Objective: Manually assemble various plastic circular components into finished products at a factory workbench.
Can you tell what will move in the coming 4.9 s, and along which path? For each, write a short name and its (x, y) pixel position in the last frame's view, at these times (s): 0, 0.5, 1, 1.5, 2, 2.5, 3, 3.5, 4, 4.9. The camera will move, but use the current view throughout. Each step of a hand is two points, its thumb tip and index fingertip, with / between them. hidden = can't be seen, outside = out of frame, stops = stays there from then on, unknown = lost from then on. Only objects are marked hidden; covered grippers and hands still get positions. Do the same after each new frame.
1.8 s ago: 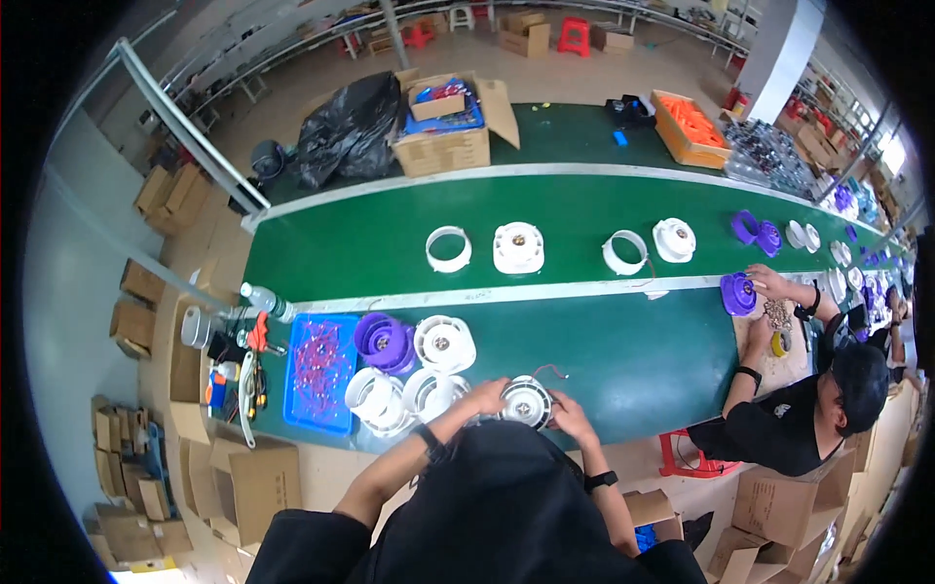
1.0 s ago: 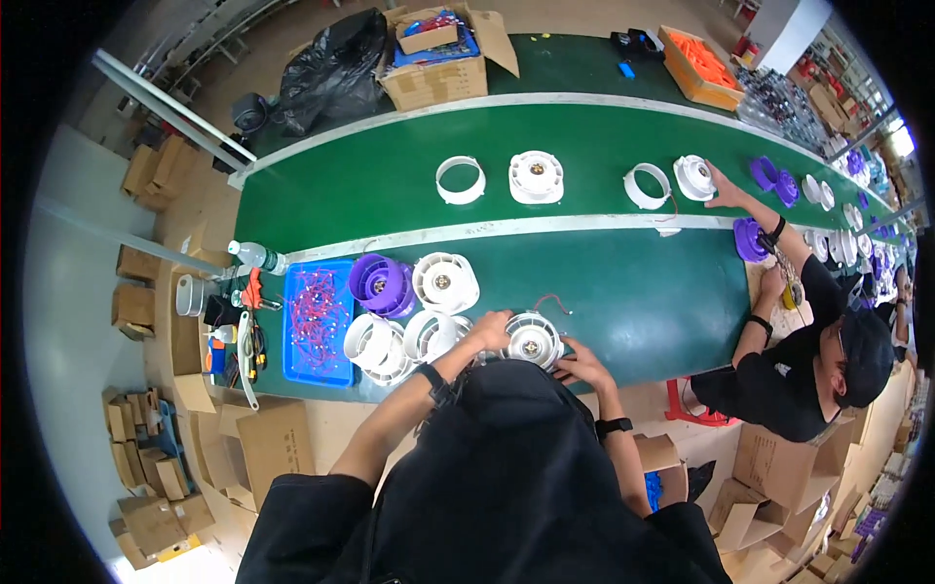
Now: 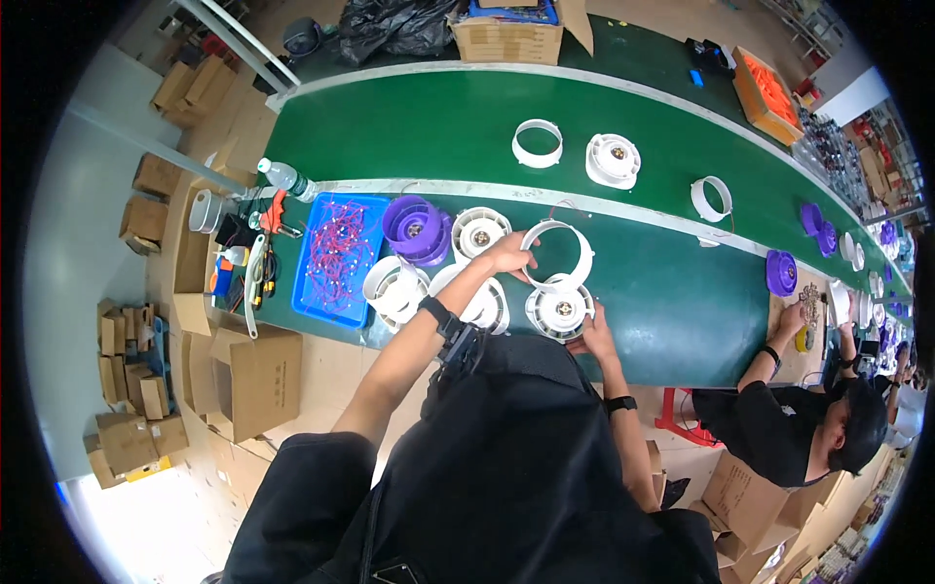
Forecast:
white round motor base: (561, 308) (598, 289) (566, 253) (584, 283) (592, 207) (532, 150) (463, 145) (473, 137) stops
white plastic ring with wire: (557, 255) (557, 248) (514, 256) (527, 276) (404, 150) (403, 143) (380, 150) (400, 145) stops
white round motor base: (482, 238) (482, 238) (482, 238) (482, 238) (482, 238) (482, 238) (482, 238) (482, 238) (508, 242) (589, 290)
white plastic ring with wire: (481, 234) (481, 234) (481, 234) (481, 234) (481, 234) (481, 234) (481, 234) (481, 234) (508, 240) (593, 288)
left hand: (538, 260)/(548, 246) (536, 254)/(542, 259) (517, 234)/(522, 229) (514, 244)/(527, 248) (378, 158)/(385, 159) (382, 155)/(383, 160) (373, 160)/(361, 165) (381, 197)/(387, 186) (460, 244)/(463, 237) (558, 267)/(565, 249)
right hand: (594, 316)/(601, 301) (615, 310)/(604, 303) (608, 274)/(618, 250) (621, 287)/(615, 271) (612, 208)/(605, 202) (515, 146)/(530, 145) (465, 146)/(480, 143) (560, 230)/(556, 230) (517, 251)/(528, 242) (599, 297)/(598, 293)

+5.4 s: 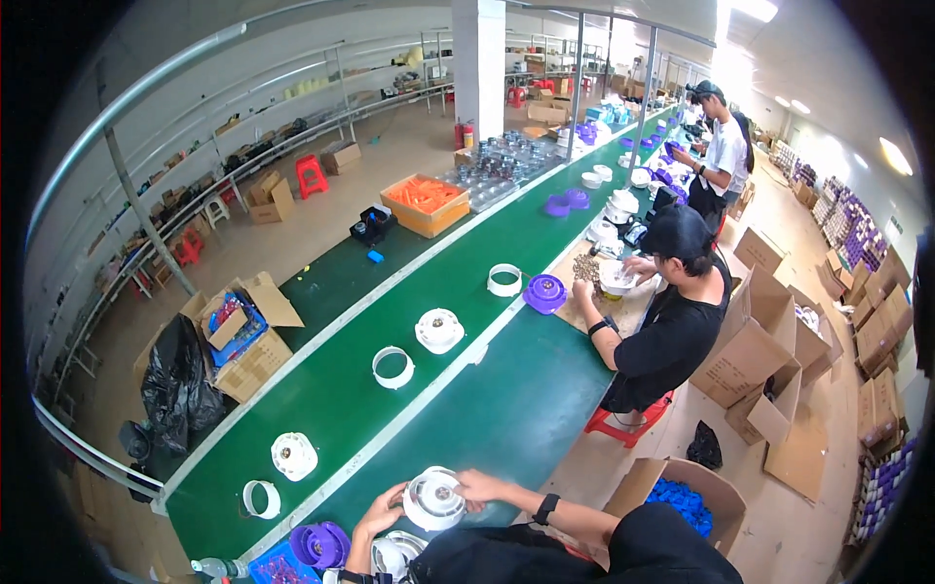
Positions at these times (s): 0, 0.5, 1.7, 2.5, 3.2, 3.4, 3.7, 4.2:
white round motor base: (435, 499) (442, 495) (437, 500) (447, 487) (441, 484) (445, 479) (434, 479) (441, 471)
white plastic ring with wire: (434, 496) (439, 493) (443, 498) (448, 509) (451, 507) (451, 506) (448, 513) (487, 463)
left hand: (407, 506)/(410, 484) (405, 499)/(406, 498) (412, 508)/(410, 504) (426, 485)/(423, 486) (408, 486)/(409, 484) (409, 486)/(409, 486) (424, 501)/(424, 503) (447, 481)/(427, 469)
right hand: (456, 488)/(453, 489) (468, 485)/(461, 485) (465, 487)/(461, 486) (463, 483)/(457, 476) (460, 491)/(459, 478) (463, 492)/(459, 481) (457, 500)/(448, 490) (501, 449)/(490, 449)

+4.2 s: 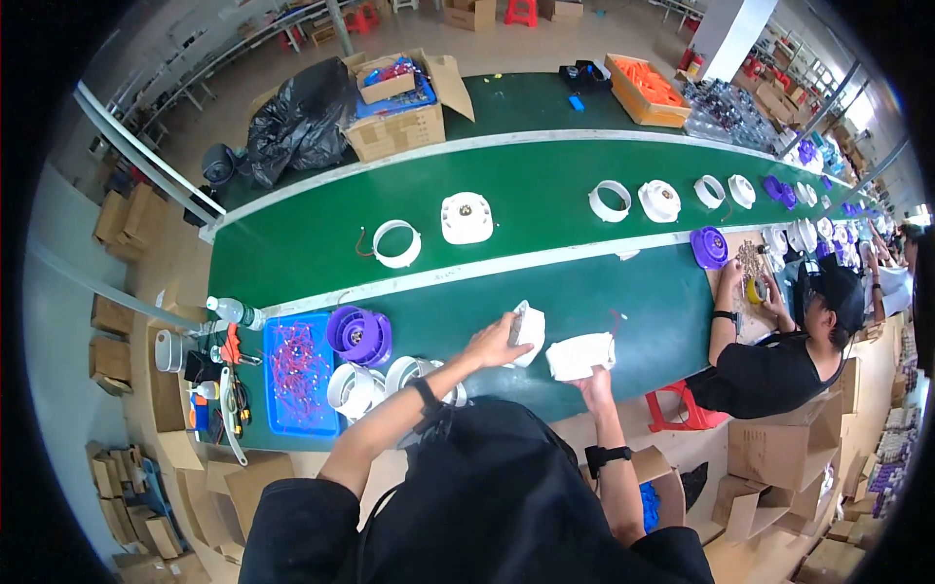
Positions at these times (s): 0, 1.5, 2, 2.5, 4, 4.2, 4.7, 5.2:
white round motor base: (527, 333) (308, 265) (321, 254) (321, 254) (321, 254) (321, 254) (321, 254) hidden
white plastic ring with wire: (581, 356) (477, 359) (316, 317) (266, 279) (277, 275) (277, 275) (277, 275) hidden
left hand: (529, 346)/(516, 323) (297, 283)/(301, 279) (311, 317)/(325, 301) (269, 295)/(273, 297) (332, 363)/(338, 356) (341, 402)/(349, 393) (366, 462)/(366, 459) (458, 536)/(447, 529)
right hand: (593, 351)/(581, 344) (495, 361)/(499, 359) (340, 318)/(359, 314) (411, 350)/(404, 344) (508, 400)/(501, 397) (513, 413)/(507, 403) (470, 543)/(467, 539) outside

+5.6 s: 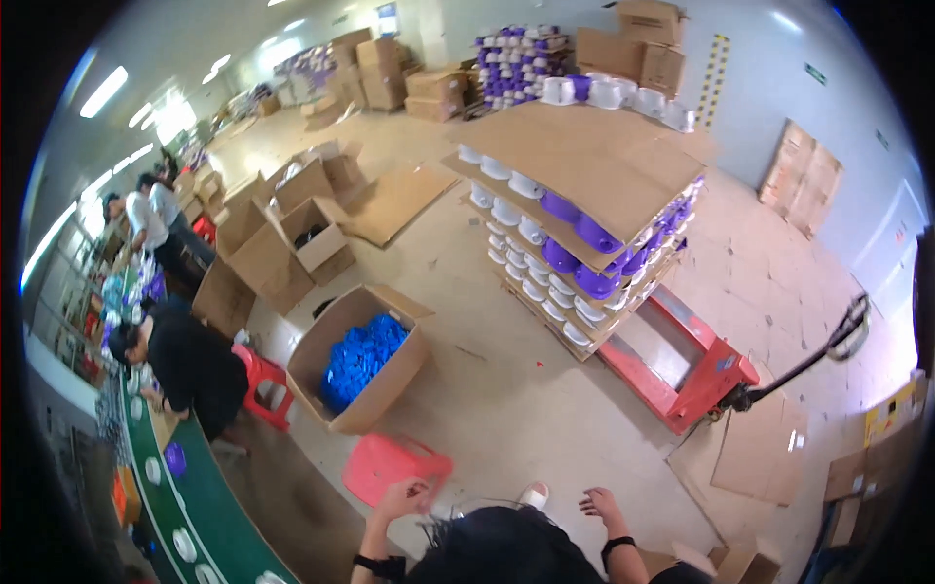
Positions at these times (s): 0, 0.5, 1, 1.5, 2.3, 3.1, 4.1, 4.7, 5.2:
white round motor base: (557, 96) (557, 96) (557, 96) (557, 96) (545, 105) (536, 96) (541, 115) (544, 116) (537, 130)
white plastic ring with wire: (558, 86) (558, 86) (558, 86) (558, 86) (553, 95) (545, 92) (554, 110) (558, 112) (551, 126)
white round motor base: (605, 99) (605, 99) (605, 99) (605, 99) (605, 99) (606, 102) (598, 104) (577, 109) (558, 126)
white plastic ring with wire: (608, 89) (608, 89) (608, 89) (608, 89) (608, 89) (608, 92) (602, 90) (579, 87) (554, 106)
left hand: (422, 489)/(422, 487) (429, 496)/(430, 500) (411, 300)/(412, 299) (479, 94)/(479, 94) (556, 103)/(567, 109) (605, 99)/(615, 92) (594, 101)/(598, 102) (566, 100)/(571, 100) (536, 120)/(542, 119)
right hand: (589, 492)/(583, 493) (582, 412)/(572, 410) (532, 254)/(525, 255) (522, 169)/(523, 159) (527, 147)/(534, 146) (530, 105)/(536, 97) (539, 130)/(545, 129) (541, 133)/(545, 133) (525, 152)/(525, 152)

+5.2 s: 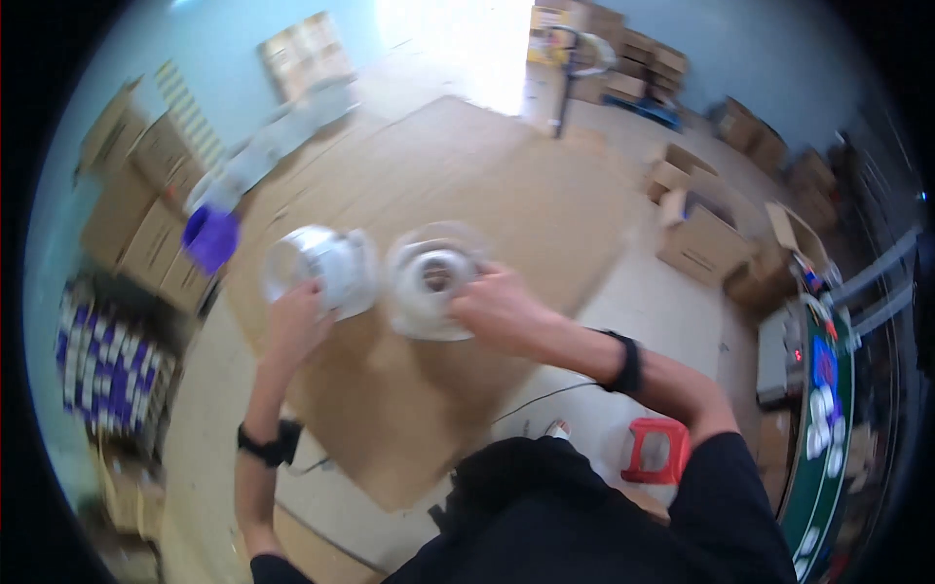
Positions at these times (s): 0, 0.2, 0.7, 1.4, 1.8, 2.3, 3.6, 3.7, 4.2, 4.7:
white round motor base: (435, 292) (477, 287) (709, 369) (674, 384) (689, 368) (721, 404) (791, 450) (798, 451) stops
white plastic ring with wire: (438, 260) (471, 247) (736, 361) (701, 378) (714, 351) (743, 390) (794, 472) (802, 472) (800, 464) (807, 466)
white round motor base: (345, 273) (319, 284) (603, 310) (579, 360) (645, 395) (559, 383) (851, 437) (850, 445) (847, 416) (847, 407)
white plastic ring with wire: (304, 267) (282, 280) (593, 261) (560, 307) (611, 370) (558, 368) (862, 424) (862, 434) (852, 409) (855, 380)
left hand: (330, 313)/(329, 299) (311, 317)/(294, 295) (588, 324)/(597, 296) (570, 377)/(552, 353) (628, 416)/(613, 399) (574, 375)/(570, 360) (848, 435)/(846, 435) (847, 447)/(846, 446) (839, 420)/(840, 417) (846, 391)/(846, 385)
right hand: (479, 323)/(478, 325) (508, 314)/(509, 311) (707, 385)/(707, 384) (681, 397)/(683, 390) (697, 374)/(696, 363) (723, 408)/(726, 399) (787, 452)/(782, 464) (795, 453)/(790, 463) (801, 444)/(798, 449) (807, 447)/(806, 452)

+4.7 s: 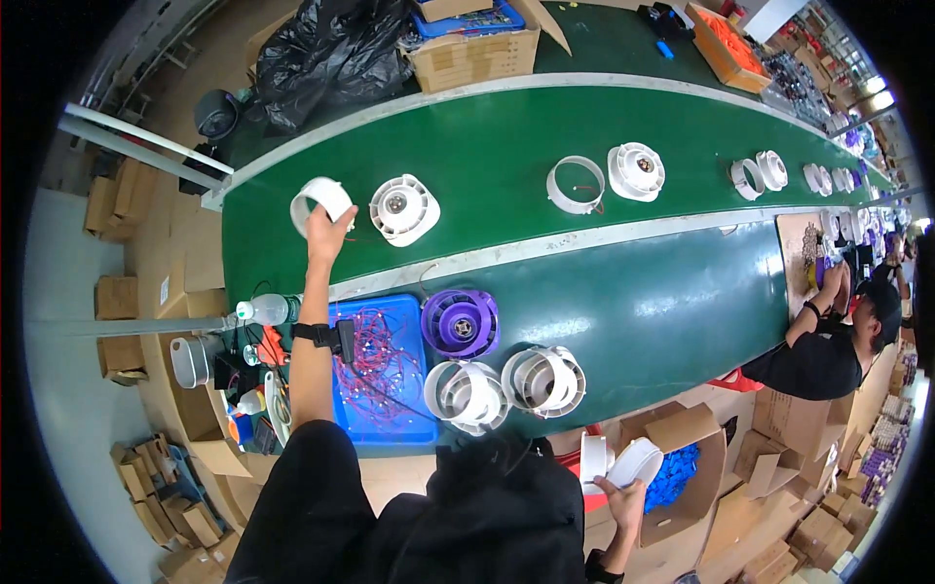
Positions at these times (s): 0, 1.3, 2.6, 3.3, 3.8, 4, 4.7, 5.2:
white round motor base: (593, 463) (560, 305) hidden hidden hidden hidden hidden hidden
white plastic ring with wire: (634, 466) (587, 297) hidden hidden hidden hidden hidden hidden
white plastic ring with wire: (321, 209) (309, 254) (309, 254) hidden hidden hidden hidden hidden
left hand: (354, 209)/(339, 206) (351, 274)/(354, 268) (552, 527)/(557, 514) (630, 538)/(624, 532) (627, 546)/(630, 539) (677, 565)/(676, 561) outside outside
right hand: (600, 481)/(609, 484) (561, 334)/(573, 329) (514, 539)/(510, 534) (439, 548)/(439, 540) outside outside outside outside

